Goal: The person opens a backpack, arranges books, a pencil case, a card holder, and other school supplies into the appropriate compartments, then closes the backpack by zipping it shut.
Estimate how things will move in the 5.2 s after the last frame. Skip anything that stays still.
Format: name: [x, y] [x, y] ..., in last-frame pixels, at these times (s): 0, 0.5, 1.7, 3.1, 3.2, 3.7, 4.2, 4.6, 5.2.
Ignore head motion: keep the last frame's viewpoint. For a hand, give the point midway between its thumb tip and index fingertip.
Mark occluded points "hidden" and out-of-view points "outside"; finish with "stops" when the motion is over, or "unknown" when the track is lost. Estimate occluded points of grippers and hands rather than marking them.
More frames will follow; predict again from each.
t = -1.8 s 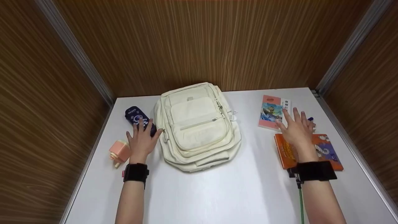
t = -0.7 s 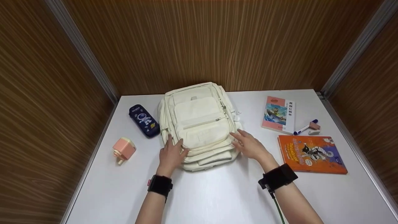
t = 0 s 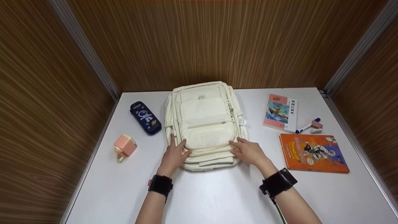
left hand: [192, 143] [193, 143] [197, 145] [207, 144] [208, 146] [210, 148] unknown
right hand: [233, 144] [233, 152] [254, 125] [254, 126] [254, 127] [255, 134] [255, 132] [255, 139] [255, 152]

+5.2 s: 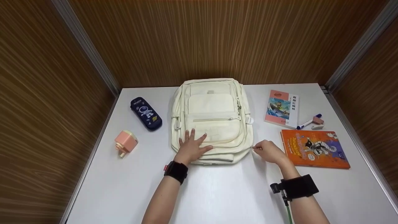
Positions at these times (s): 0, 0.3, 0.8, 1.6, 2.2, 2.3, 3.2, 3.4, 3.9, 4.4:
right hand: [257, 148] [257, 148] [256, 148] [243, 152] [234, 151] [230, 152] [229, 135] stops

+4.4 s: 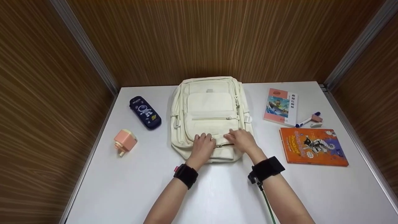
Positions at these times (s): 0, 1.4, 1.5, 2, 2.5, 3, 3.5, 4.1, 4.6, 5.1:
left hand: [216, 143] [219, 147] [218, 147] [213, 147] [205, 146] [199, 145] [202, 146] [203, 147] [196, 147] [185, 147]
right hand: [229, 132] [230, 131] [230, 132] [230, 136] [231, 136] [233, 135] [214, 139] [215, 140] [223, 139] [223, 140]

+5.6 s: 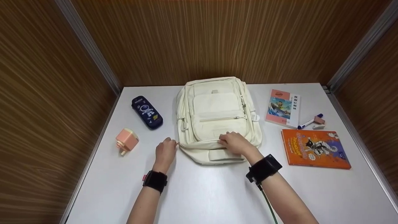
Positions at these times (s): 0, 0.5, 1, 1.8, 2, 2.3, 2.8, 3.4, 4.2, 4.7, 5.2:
cream backpack: [218, 121] [218, 120] [218, 121] [218, 121] [218, 121] [218, 121] [218, 122] [217, 128] [216, 127] [213, 127] [211, 127]
left hand: [179, 144] [176, 135] [177, 127] [177, 123] [183, 122] [209, 136] [210, 147] [212, 134] [206, 124] [196, 113] [188, 113]
right hand: [224, 142] [224, 141] [222, 141] [222, 141] [222, 141] [223, 142] [224, 145] [238, 129] [238, 103] [236, 96] [262, 112]

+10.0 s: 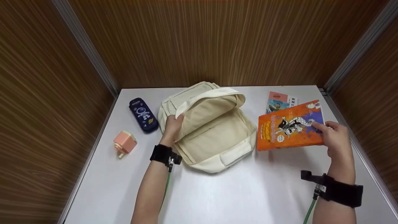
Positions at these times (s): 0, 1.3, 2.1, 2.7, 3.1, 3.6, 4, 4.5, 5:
orange book: [291, 127] [242, 121] [231, 125] [227, 125] [222, 124] [217, 122] stops
left hand: [187, 116] [191, 108] stops
right hand: [316, 122] [264, 122] [247, 132] [240, 134] [230, 133] [221, 130] [221, 129] [244, 117] [269, 118]

